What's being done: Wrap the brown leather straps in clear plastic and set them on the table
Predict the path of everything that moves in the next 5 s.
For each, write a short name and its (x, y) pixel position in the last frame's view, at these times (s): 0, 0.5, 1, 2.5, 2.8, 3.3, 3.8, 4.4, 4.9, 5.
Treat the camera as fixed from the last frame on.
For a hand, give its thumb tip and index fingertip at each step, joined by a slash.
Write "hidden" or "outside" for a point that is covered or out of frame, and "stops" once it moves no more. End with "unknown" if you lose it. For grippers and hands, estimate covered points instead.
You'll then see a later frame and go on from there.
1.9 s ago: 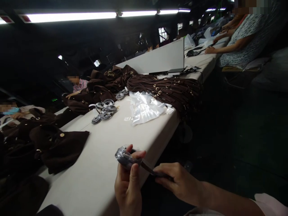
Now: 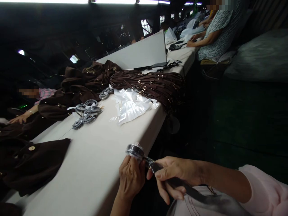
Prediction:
coiled brown strap in clear plastic: (136, 152) (158, 171) (140, 172) (92, 149) (85, 151) (77, 150) (113, 154) (148, 157) (161, 163) (162, 165)
white serrated tie strip: hidden hidden hidden hidden hidden (86, 115) (110, 155) (146, 158) (156, 165) (158, 167)
left hand: (142, 161)/(142, 152) (160, 187)/(159, 168) (129, 191)/(139, 162) (87, 150)/(96, 159) (89, 151)/(93, 156) (82, 154)/(87, 153) (117, 163)/(115, 155) (153, 169)/(153, 164) (166, 177)/(163, 166) (168, 178)/(168, 170)
right hand: (156, 171)/(153, 183) (169, 168)/(169, 162) (155, 157)/(154, 171) (116, 115)/(116, 116) (114, 108)/(117, 107) (90, 119)/(93, 122) (115, 151)/(119, 153) (152, 158)/(150, 163) (161, 164)/(159, 170) (167, 172)/(162, 170)

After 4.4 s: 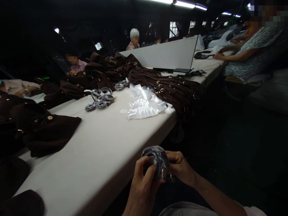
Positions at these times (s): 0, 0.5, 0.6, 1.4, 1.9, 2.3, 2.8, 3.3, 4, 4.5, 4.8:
coiled brown strap in clear plastic: (156, 161) (167, 171) (167, 173) (175, 178) (174, 177) (174, 181) (173, 179) (173, 181) (173, 185) (171, 186) (170, 188)
white serrated tie strip: (153, 161) (161, 171) (162, 174) (181, 187) (192, 205) (186, 201) (190, 196) (178, 188) (175, 191) stops
left hand: (159, 175)/(159, 169) (170, 187)/(169, 175) (171, 189)/(172, 180) (184, 190)/(176, 187) (178, 190)/(173, 177) (178, 196)/(177, 184) (179, 196)/(179, 184) (176, 195)/(182, 195) (171, 188)/(173, 192) (170, 192)/(173, 192) (171, 196)/(176, 193)
right hand: (162, 164)/(157, 167) (168, 172)/(163, 177) (173, 182)/(165, 178) (183, 183)/(185, 189) (180, 187)/(178, 192) (185, 198)/(184, 190) (183, 186)/(184, 191) (179, 191)/(177, 195) (174, 187)/(173, 192) (174, 190)/(179, 198) (175, 194)/(173, 189)

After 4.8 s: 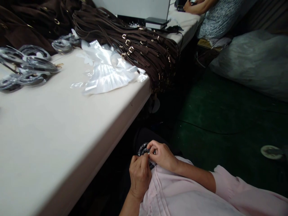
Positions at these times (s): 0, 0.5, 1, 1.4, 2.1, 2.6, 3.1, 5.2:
coiled brown strap in clear plastic: (146, 153) (146, 155) (145, 155) (144, 154) (147, 150) (147, 151) (147, 148) (3, 77)
white serrated tie strip: (149, 154) (150, 159) (146, 157) (147, 160) (148, 156) (147, 159) (144, 154) (17, 74)
left hand: (147, 159)/(151, 155) (145, 160)/(150, 156) (141, 160)/(145, 157) (145, 158)/(147, 161) (142, 152)/(143, 155) (149, 157)/(150, 162) (141, 148)/(142, 154) unknown
right hand: (151, 155)/(148, 153) (150, 156)/(149, 158) (149, 156)/(149, 159) (148, 156)/(146, 159) (154, 158)/(156, 166) (152, 160)/(151, 163) (153, 158)/(154, 166) (24, 78)/(21, 77)

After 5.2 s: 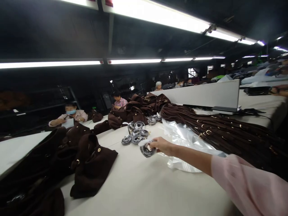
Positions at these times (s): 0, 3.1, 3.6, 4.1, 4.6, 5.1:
coiled brown strap in clear plastic: (148, 149) (153, 129) stops

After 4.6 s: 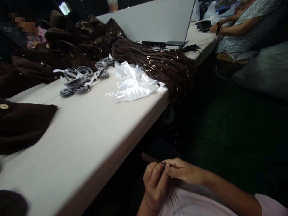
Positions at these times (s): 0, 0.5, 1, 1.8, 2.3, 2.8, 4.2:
brown leather strap with gold buckle: (160, 163) (163, 165) (156, 158) (149, 164) (153, 163) (152, 163) (156, 164)
left hand: (164, 171)/(169, 167) (142, 157)/(151, 154) (136, 158)/(136, 155) (131, 164)/(132, 159) (150, 163)/(152, 159) (155, 165)/(153, 159) (145, 160)/(146, 157)
right hand: (166, 167)/(159, 171) (174, 170)/(171, 175) (175, 162)/(178, 170) (165, 163)/(166, 169) (158, 160)/(159, 173) (157, 162)/(157, 168) (166, 178)/(158, 164)

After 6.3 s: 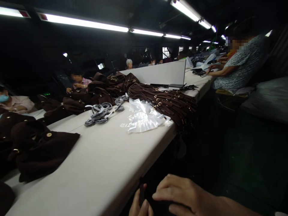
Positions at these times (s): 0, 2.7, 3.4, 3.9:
brown leather strap with gold buckle: (142, 195) hidden hidden outside
long clear plastic sleeve: hidden (133, 117) (148, 142) (164, 167)
right hand: outside/(152, 209) (135, 117)/(135, 121) unknown

